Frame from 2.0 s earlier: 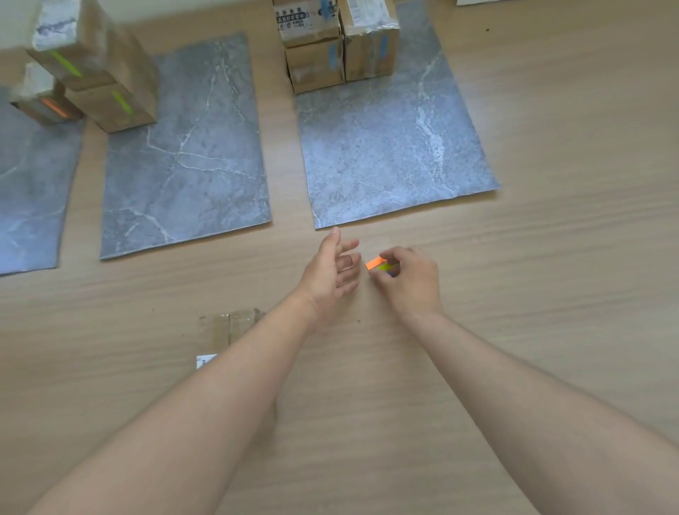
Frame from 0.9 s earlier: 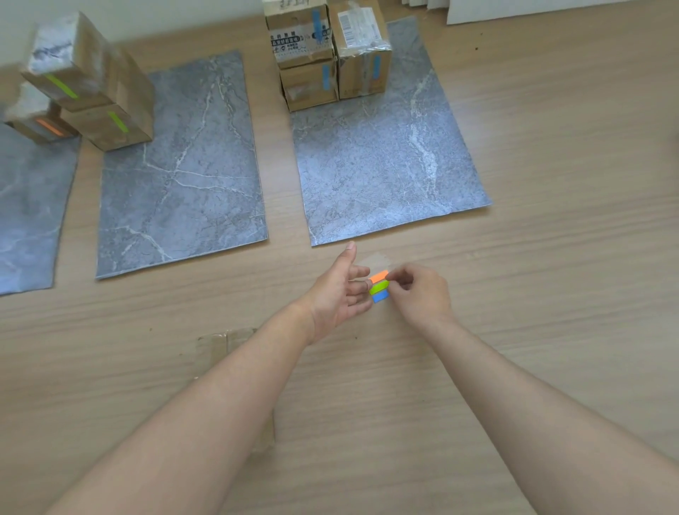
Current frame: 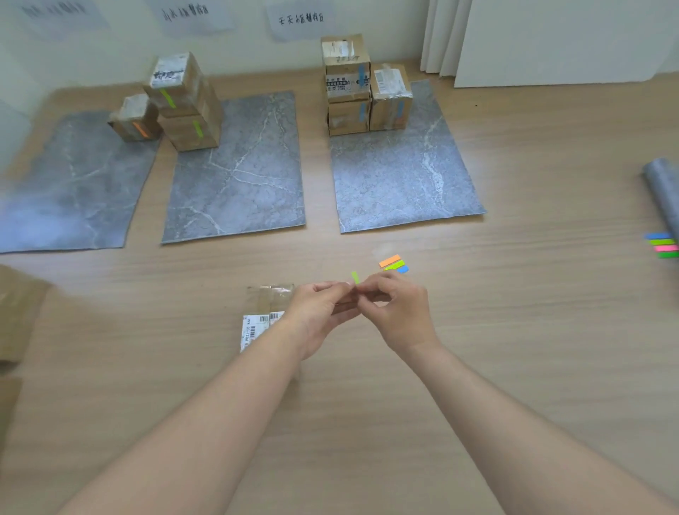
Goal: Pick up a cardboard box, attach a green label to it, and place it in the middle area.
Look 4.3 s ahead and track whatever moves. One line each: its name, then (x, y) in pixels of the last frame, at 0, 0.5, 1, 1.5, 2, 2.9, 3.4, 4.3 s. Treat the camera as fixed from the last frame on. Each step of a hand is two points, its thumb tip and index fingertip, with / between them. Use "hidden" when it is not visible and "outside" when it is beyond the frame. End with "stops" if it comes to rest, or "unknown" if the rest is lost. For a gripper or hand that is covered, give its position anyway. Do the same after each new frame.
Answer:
small taped cardboard box: (263, 324) (263, 324) (263, 324) (263, 324) (263, 324) (217, 271) (114, 148) (175, 89)
green sticky label: (355, 278) (269, 370) (269, 389) (274, 396) (257, 385) (205, 352) (71, 253) (161, 118)
left hand: (354, 287)/(358, 295) (273, 384)/(272, 382) (267, 401)/(267, 406) (270, 397)/(270, 400) (208, 380)/(223, 380) (94, 315)/(156, 314) outside (87, 75)/(129, 90)
right hand: (364, 299)/(358, 292) (276, 402)/(273, 395) (297, 386)/(272, 363) (277, 385)/(277, 382) (284, 389)/(276, 379) (222, 310)/(210, 319) (74, 143)/(32, 177) (175, 80)/(154, 75)

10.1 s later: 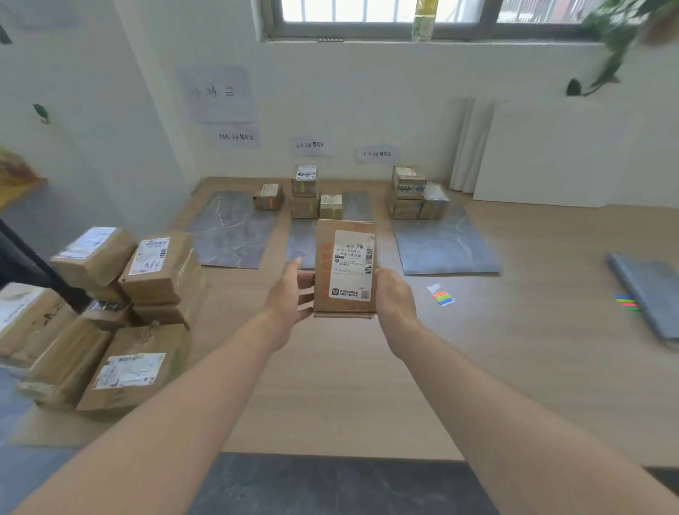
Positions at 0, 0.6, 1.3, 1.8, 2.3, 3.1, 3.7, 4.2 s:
cardboard box with orange print: (346, 269) (372, 293) (368, 319) (366, 312) stops
green sticky label: hidden hidden hidden hidden (445, 294) (440, 298) (459, 292) (443, 276)
left hand: (301, 260)/(322, 281) (343, 271)/(356, 277) (346, 296)/(355, 303) (387, 257)/(396, 261) (429, 270)/(440, 276) (433, 269)/(442, 279) (439, 272)/(442, 291) (445, 279)/(447, 286)
right hand: (379, 277)/(362, 286) (398, 287)/(386, 293) (390, 311)/(381, 316) (435, 298)/(433, 297) (444, 296)/(445, 293) (446, 298)/(445, 297) (468, 295)/(465, 288) (449, 280)/(452, 275)

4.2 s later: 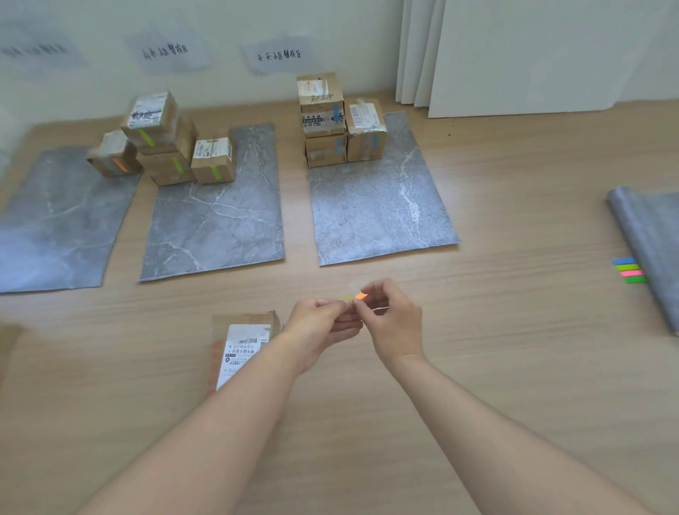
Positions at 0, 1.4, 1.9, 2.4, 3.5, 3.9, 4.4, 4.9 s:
cardboard box with orange print: (243, 348) (243, 348) (243, 348) (251, 366) (81, 186) (85, 172) (120, 188) (157, 208)
green sticky label: (349, 298) (249, 432) (247, 430) (245, 429) (33, 283) (63, 228) (112, 221) (157, 233)
left hand: (351, 305)/(358, 313) (241, 441)/(240, 439) (198, 447)/(205, 444) (175, 401)/(207, 391) outside outside (1, 166)/(53, 181) (99, 206)/(114, 206)
right hand: (358, 305)/(363, 297) (248, 434)/(238, 417) (261, 424)/(243, 419) (264, 396)/(245, 408) (18, 149)/(42, 195) (49, 129)/(58, 162) (108, 174)/(111, 184) (162, 198)/(159, 206)

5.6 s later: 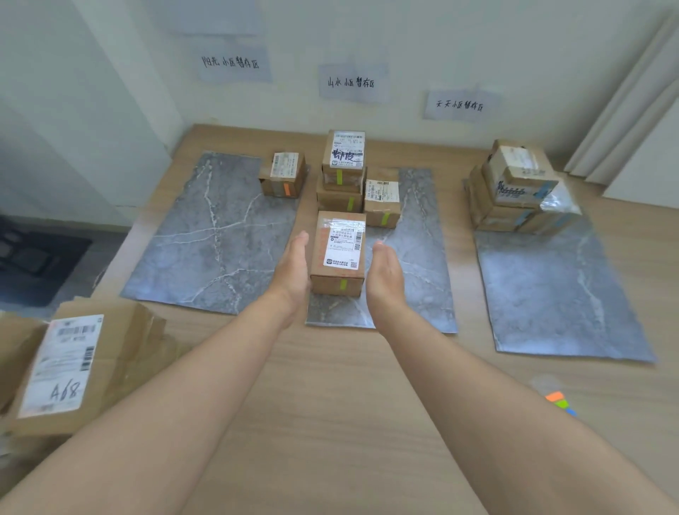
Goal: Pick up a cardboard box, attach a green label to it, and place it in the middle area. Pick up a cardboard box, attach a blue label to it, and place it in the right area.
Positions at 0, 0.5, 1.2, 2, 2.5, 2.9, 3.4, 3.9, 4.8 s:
cardboard box marked A68: (76, 366) (76, 366) (76, 366) (93, 363) (111, 359) (172, 326) (348, 361) (410, 419) (385, 453)
left hand: (309, 236)/(318, 237) (271, 284)/(291, 270) outside outside outside (0, 431)/(65, 453) (241, 442)/(283, 438) (354, 496)/(380, 491) (354, 512)/outside
right hand: (381, 246)/(367, 251) (376, 281)/(348, 280) outside (60, 438)/(76, 411) (96, 417)/(96, 410) (186, 396)/(173, 402) (399, 492)/(375, 477) outside/(445, 511) outside

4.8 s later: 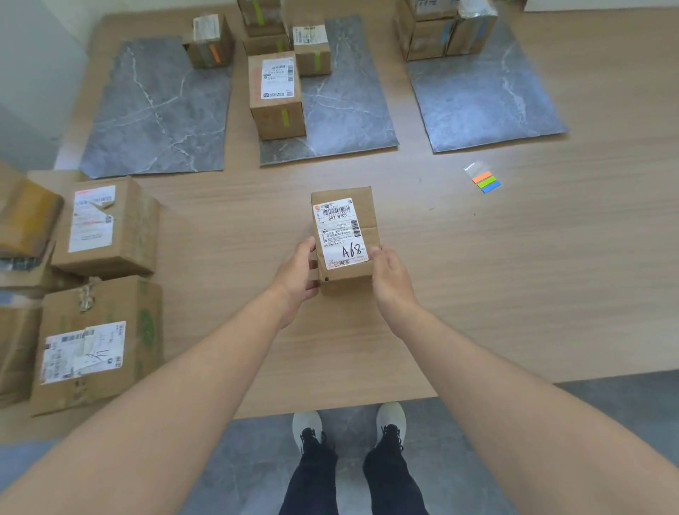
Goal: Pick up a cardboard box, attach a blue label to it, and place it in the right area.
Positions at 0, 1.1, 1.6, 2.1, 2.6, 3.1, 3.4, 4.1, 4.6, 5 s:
blue sticky label: hidden (495, 184) (495, 184) (487, 187) (494, 184) (518, 161) (487, 171) (375, 263) (365, 289) (362, 289)
left hand: (313, 241)/(326, 249) (503, 146)/(497, 162) (489, 144)/(494, 159) (481, 148)/(489, 166) (496, 146)/(491, 177) (511, 168)/(507, 176) (484, 185)/(483, 192) (372, 283)/(372, 284) (364, 303)/(365, 304) (363, 295)/(366, 297)
right hand: (376, 250)/(362, 253) (534, 190)/(531, 181) (485, 186)/(489, 183) (486, 185)/(489, 182) (506, 183)/(501, 184) (525, 161)/(527, 167) (482, 192)/(487, 191) (411, 250)/(401, 242) (383, 293)/(366, 272) (366, 284)/(374, 281)

